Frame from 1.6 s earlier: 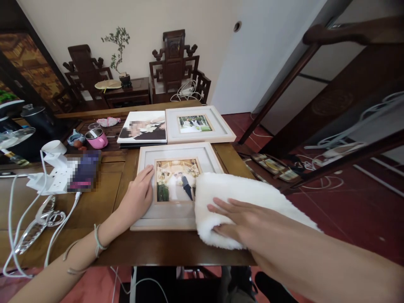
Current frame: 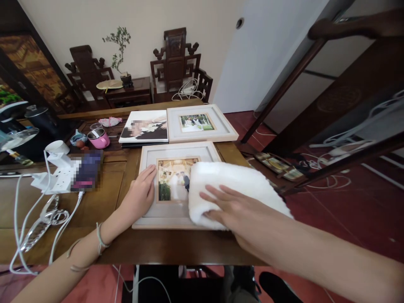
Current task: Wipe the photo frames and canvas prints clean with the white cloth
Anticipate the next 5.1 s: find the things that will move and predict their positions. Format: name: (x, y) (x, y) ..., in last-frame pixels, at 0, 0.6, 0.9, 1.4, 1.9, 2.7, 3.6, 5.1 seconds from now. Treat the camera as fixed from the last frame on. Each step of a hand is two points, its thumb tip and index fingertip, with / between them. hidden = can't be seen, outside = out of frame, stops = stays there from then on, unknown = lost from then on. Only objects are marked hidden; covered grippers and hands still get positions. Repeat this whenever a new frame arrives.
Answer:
white fluffy cloth: (232, 194) (210, 152) (235, 205) (206, 150) (222, 207) (217, 198) (209, 210) (179, 150)
left hand: (153, 183)/(159, 169) (153, 183)/(159, 169) (153, 183)/(159, 169) (153, 183)/(159, 170) (154, 182)/(159, 169) (153, 183)/(158, 169) (153, 183)/(159, 169) (152, 176)/(156, 162)
right hand: (231, 224)/(203, 215) (208, 171)/(189, 168) (222, 235)/(201, 226) (202, 169)/(188, 165) (229, 239)/(197, 237) (221, 226)/(190, 225) (210, 247)/(181, 233) (174, 171)/(161, 166)

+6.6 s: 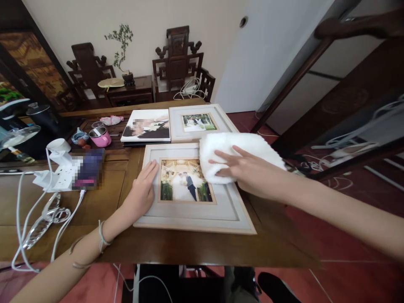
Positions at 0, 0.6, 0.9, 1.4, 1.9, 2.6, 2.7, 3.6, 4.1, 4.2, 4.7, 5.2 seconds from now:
white fluffy cloth: (239, 157) (235, 153) (256, 181) (210, 201) (270, 205) (267, 211) (292, 214) (178, 162) (178, 143) (199, 142) (163, 149) (205, 143)
left hand: (147, 185)/(160, 164) (148, 185)/(162, 168) (149, 184)/(160, 168) (149, 184)/(160, 168) (151, 185)/(162, 168) (151, 185)/(163, 169) (151, 185)/(163, 169) (158, 177)/(157, 162) (149, 189)/(166, 178) stops
right hand: (245, 178)/(215, 179) (243, 169)/(212, 168) (260, 208)/(225, 206) (222, 233)/(190, 231) (290, 232)/(248, 240) (252, 245)/(233, 247) (274, 242)/(254, 253) (172, 183)/(163, 182) (175, 162)/(164, 161) (198, 155)/(185, 159) (164, 161)/(151, 161) (214, 153)/(195, 160)

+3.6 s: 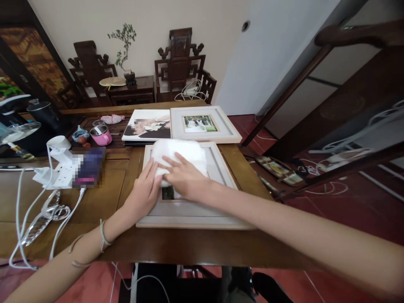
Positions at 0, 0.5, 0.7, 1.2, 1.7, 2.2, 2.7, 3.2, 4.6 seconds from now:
white fluffy cloth: (179, 162) (179, 143) (200, 143) (164, 149) (206, 143) (256, 199) (226, 162) (224, 186) (211, 209)
left hand: (159, 176)/(159, 162) (149, 188)/(166, 177) (149, 187)/(166, 177) (150, 188)/(165, 176) (149, 187)/(164, 177) (149, 185)/(164, 174) (149, 185)/(163, 171) (150, 184)/(163, 170) (150, 174)/(150, 156)
right hand: (173, 183)/(164, 182) (175, 162)/(165, 161) (199, 156)/(186, 160) (165, 160)/(152, 160) (215, 154)/(195, 161) (275, 205)/(236, 211) (224, 180)/(202, 176) (228, 210)/(194, 200) (255, 230)/(207, 235)

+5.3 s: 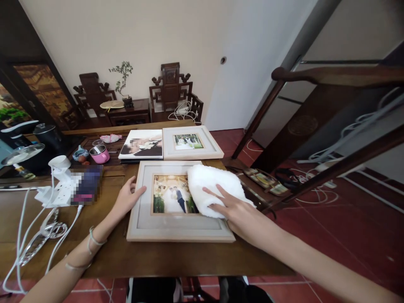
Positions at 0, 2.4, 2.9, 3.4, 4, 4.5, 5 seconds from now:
white fluffy cloth: (216, 190) (246, 238) (246, 238) (246, 238) (246, 238) (246, 238) (242, 241)
framed wedding photo with golden backdrop: (175, 194) hidden (241, 112) hidden hidden (186, 142) (186, 142)
framed wedding photo with green garden: (188, 141) (191, 141) (202, 162) (165, 210) (163, 208) (161, 205) (152, 196)
left hand: (146, 186)/(141, 179) (183, 151)/(182, 150) (168, 183)/(172, 181) (126, 250)/(132, 247) (127, 244)/(129, 244) (125, 243)/(125, 238) (119, 237)/(119, 233)

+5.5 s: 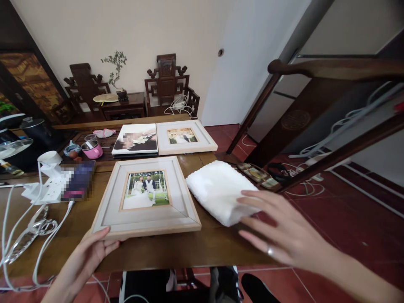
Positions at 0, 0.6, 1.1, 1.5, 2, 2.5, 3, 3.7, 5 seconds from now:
white fluffy cloth: (222, 191) (249, 172) (235, 165) (209, 153) (192, 161) (188, 165) (166, 161) (203, 186) (194, 179)
framed wedding photo with green garden: (146, 190) (157, 190) (159, 187) (160, 184) (162, 187) stops
left hand: (114, 232)/(116, 224) (126, 233)/(120, 237) (133, 182)/(128, 169) (138, 183)/(146, 172) (144, 185)/(147, 173) stops
right hand: (240, 222)/(238, 217) (266, 141)/(268, 155) (237, 162)/(239, 144) (232, 177)/(208, 172) (205, 171)/(184, 169) (200, 180)/(177, 175) (168, 171)/(153, 171) (219, 198)/(190, 194) (197, 200)/(176, 195)

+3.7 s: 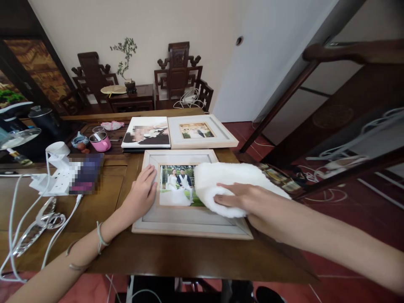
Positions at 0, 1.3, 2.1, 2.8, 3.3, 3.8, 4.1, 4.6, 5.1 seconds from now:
white fluffy cloth: (234, 188) (217, 179) (204, 177) (190, 169) (189, 170) (198, 208) (226, 173) (251, 213) (171, 155)
left hand: (155, 183)/(158, 171) (155, 184)/(160, 171) (156, 184)/(160, 172) (153, 185)/(161, 172) (155, 183)/(160, 169) (156, 184)/(158, 168) (147, 191)/(163, 174) (148, 190)/(162, 173) (148, 190)/(166, 174)
right hand: (247, 202)/(210, 195) (217, 202)/(192, 194) (206, 201)/(179, 194) (191, 192)/(171, 186) (188, 190)/(167, 184) (198, 241)/(173, 233) (228, 189)/(200, 189) (243, 242)/(213, 231) (172, 167)/(157, 168)

